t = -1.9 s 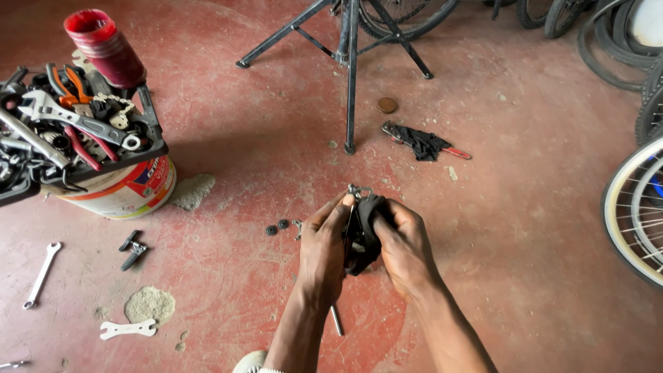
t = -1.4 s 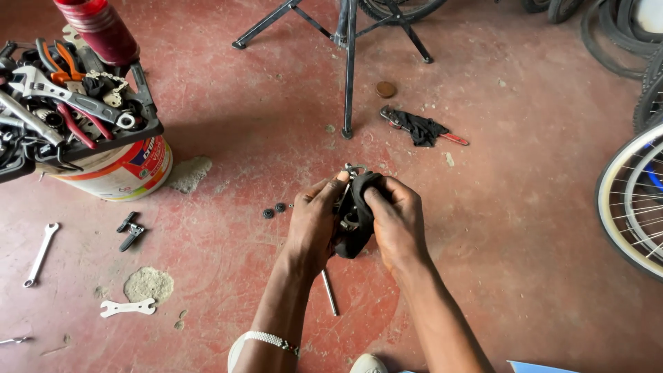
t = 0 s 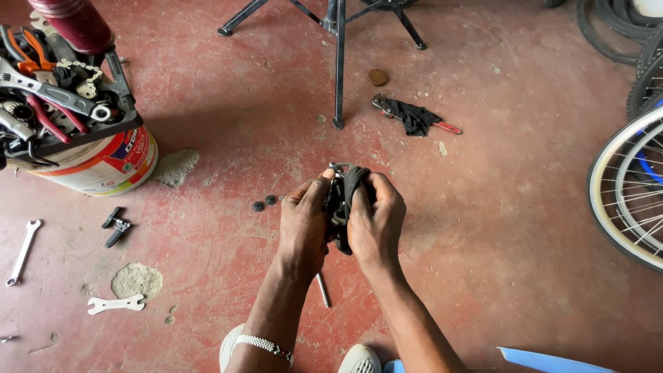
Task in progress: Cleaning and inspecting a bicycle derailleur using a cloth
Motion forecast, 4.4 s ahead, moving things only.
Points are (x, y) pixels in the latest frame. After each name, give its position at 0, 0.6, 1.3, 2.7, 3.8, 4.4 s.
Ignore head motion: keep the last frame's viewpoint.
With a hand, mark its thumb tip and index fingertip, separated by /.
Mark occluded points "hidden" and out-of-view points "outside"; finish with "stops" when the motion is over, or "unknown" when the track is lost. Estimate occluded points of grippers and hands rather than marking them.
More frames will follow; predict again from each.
bicycle rear derailleur: (336, 202) (344, 195) (331, 191) (344, 198) (353, 200) (357, 198)
black cleaning cloth: (352, 199) (379, 210) (379, 203) (351, 229) (362, 226) (358, 233)
left hand: (330, 176)/(336, 193) (336, 172)/(346, 166) (320, 166)/(333, 159) (337, 171)/(341, 165) (359, 178)/(350, 160) (352, 172)/(355, 163)
right hand: (360, 185)/(350, 189) (386, 172)/(392, 178) (403, 180)/(404, 175) (366, 187)/(354, 188) (375, 189)/(364, 192) (374, 186)/(365, 188)

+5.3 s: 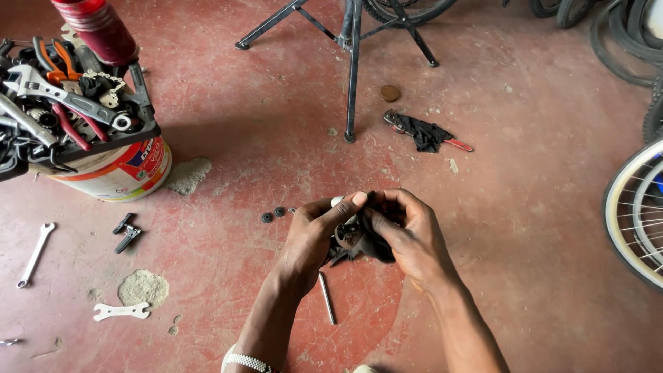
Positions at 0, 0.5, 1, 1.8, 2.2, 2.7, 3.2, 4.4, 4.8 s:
bicycle rear derailleur: (347, 230) (337, 222) (345, 213) (357, 204) (353, 209) (356, 207) (334, 201) (349, 206) (353, 205)
black cleaning cloth: (373, 236) (366, 244) (365, 236) (373, 214) (378, 220) (369, 220) (388, 237) (373, 230) (371, 236)
left hand: (366, 193)/(363, 214) (323, 182)/(350, 209) (336, 185)/(331, 195) (353, 195)/(355, 186) (339, 182)/(356, 181) (346, 187)/(364, 189) (290, 172)/(340, 184) (327, 187)/(342, 184) (334, 181)/(358, 201)
right hand: (360, 218)/(365, 202) (375, 214)/(367, 212) (378, 200)/(370, 217) (391, 198)/(381, 197) (397, 194)/(384, 190) (386, 189)/(379, 199) (416, 194)/(405, 192) (389, 196)/(374, 207) (375, 195)/(365, 210)

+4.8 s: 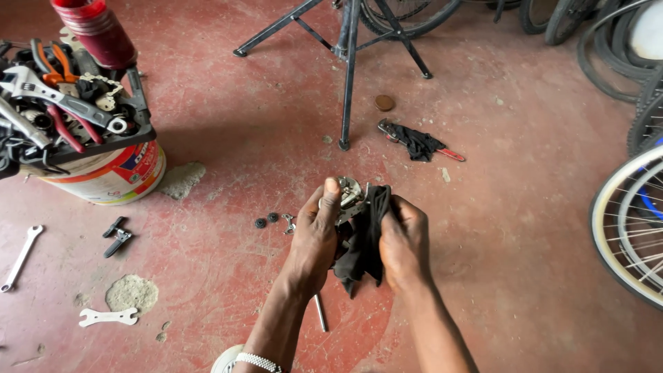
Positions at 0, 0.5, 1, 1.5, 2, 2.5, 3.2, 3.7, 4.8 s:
bicycle rear derailleur: (348, 207) (336, 201) (351, 200) (344, 189) (343, 195) (340, 189) (351, 201) (346, 206) (337, 203)
black cleaning cloth: (366, 238) (363, 215) (376, 210) (364, 217) (362, 219) (367, 218) (363, 227) (358, 227) (369, 220)
left hand: (330, 183)/(353, 204) (313, 180)/(321, 179) (367, 197)/(361, 186) (336, 179)/(343, 172) (322, 179)/(339, 178) (346, 180)/(342, 159) (343, 184)/(361, 168) (328, 184)/(349, 174) (309, 180)/(330, 166)
right hand: (370, 198)/(360, 213) (361, 190)/(366, 180) (365, 194)/(377, 208) (368, 189)/(361, 195) (374, 192)/(361, 196) (374, 188)/(371, 190) (372, 193)/(364, 188) (368, 196)/(363, 193) (379, 187)/(369, 197)

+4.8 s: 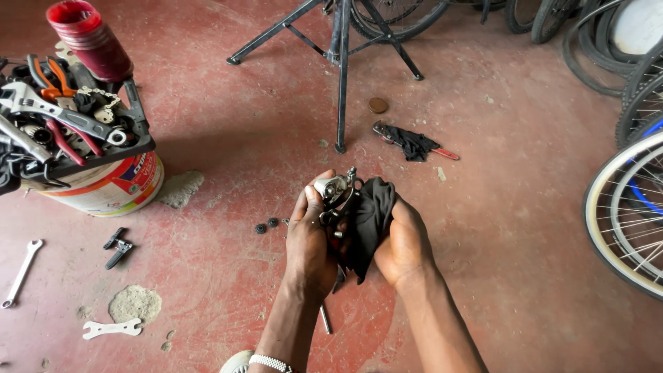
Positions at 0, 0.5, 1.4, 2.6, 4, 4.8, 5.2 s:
bicycle rear derailleur: (338, 207) (335, 208) (333, 209) (357, 205) (335, 209) (355, 212) (332, 210)
black cleaning cloth: (370, 223) (360, 206) (364, 214) (367, 230) (373, 225) (378, 214) (376, 222)
left hand: (310, 185)/(330, 172) (308, 179)/(328, 169) (304, 179)/(323, 171) (354, 188)/(360, 177) (308, 176)/(334, 179) (338, 189)/(349, 182) (309, 185)/(328, 179)
right hand: (378, 190)/(369, 200) (363, 196)/(360, 189) (373, 201)/(365, 192) (382, 196)/(381, 198) (387, 186)/(390, 193) (391, 194)/(387, 195) (399, 187)/(384, 197)

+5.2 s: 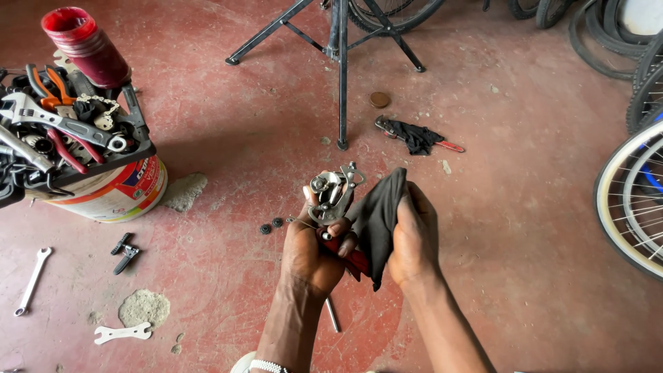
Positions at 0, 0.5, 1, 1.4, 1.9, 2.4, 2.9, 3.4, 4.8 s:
bicycle rear derailleur: (333, 210) (340, 208) (351, 206) (347, 209) (339, 203) (343, 206) (311, 210) (335, 214) (332, 210)
black cleaning cloth: (378, 222) (365, 229) (369, 219) (363, 216) (363, 229) (358, 239) (360, 232) (358, 235) (375, 224)
left hand: (308, 186)/(328, 179) (314, 190)/(330, 176) (333, 191)/(345, 176) (325, 191)/(338, 178) (314, 184)/(328, 173) (319, 186)/(332, 175) (292, 188)/(312, 183) (316, 197)/(327, 200) (317, 192)/(332, 191)
right hand: (400, 185)/(385, 196) (356, 199)/(361, 197) (376, 197)/(378, 192) (370, 200)/(373, 197) (383, 190)/(375, 210) (369, 200)/(368, 220) (374, 186)/(365, 191) (363, 197)/(360, 196) (391, 189)/(380, 202)

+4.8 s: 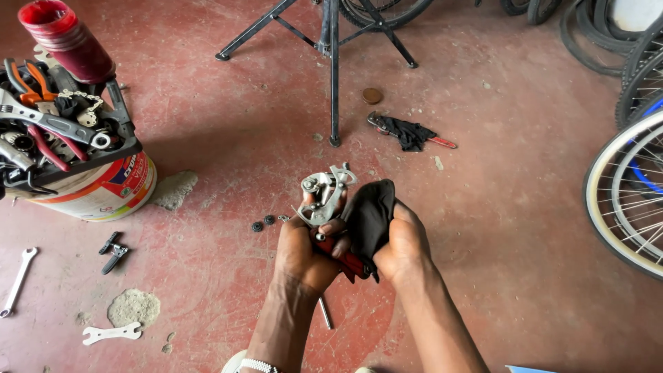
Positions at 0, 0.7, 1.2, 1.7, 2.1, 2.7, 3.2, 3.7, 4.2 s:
bicycle rear derailleur: (325, 207) (332, 208) (336, 209) (335, 212) (334, 213) (341, 217) (327, 209) (314, 186) (332, 196)
black cleaning cloth: (369, 221) (363, 213) (367, 211) (364, 214) (363, 218) (368, 220) (373, 205) (326, 208) (344, 204)
left hand: (310, 190)/(326, 188) (315, 197)/(322, 190) (317, 193)/(327, 183) (318, 197)/(329, 188) (316, 202)/(324, 191) (326, 198)/(337, 188) (301, 190)/(329, 190) (304, 185)/(315, 180) (320, 197)/(327, 193)
right hand: (385, 186)/(374, 199) (361, 195)/(355, 200) (375, 195)/(363, 206) (367, 189)/(355, 205) (361, 186)/(355, 207) (387, 187)/(373, 209) (391, 178)/(359, 185) (319, 212)/(319, 203) (349, 206)/(341, 204)

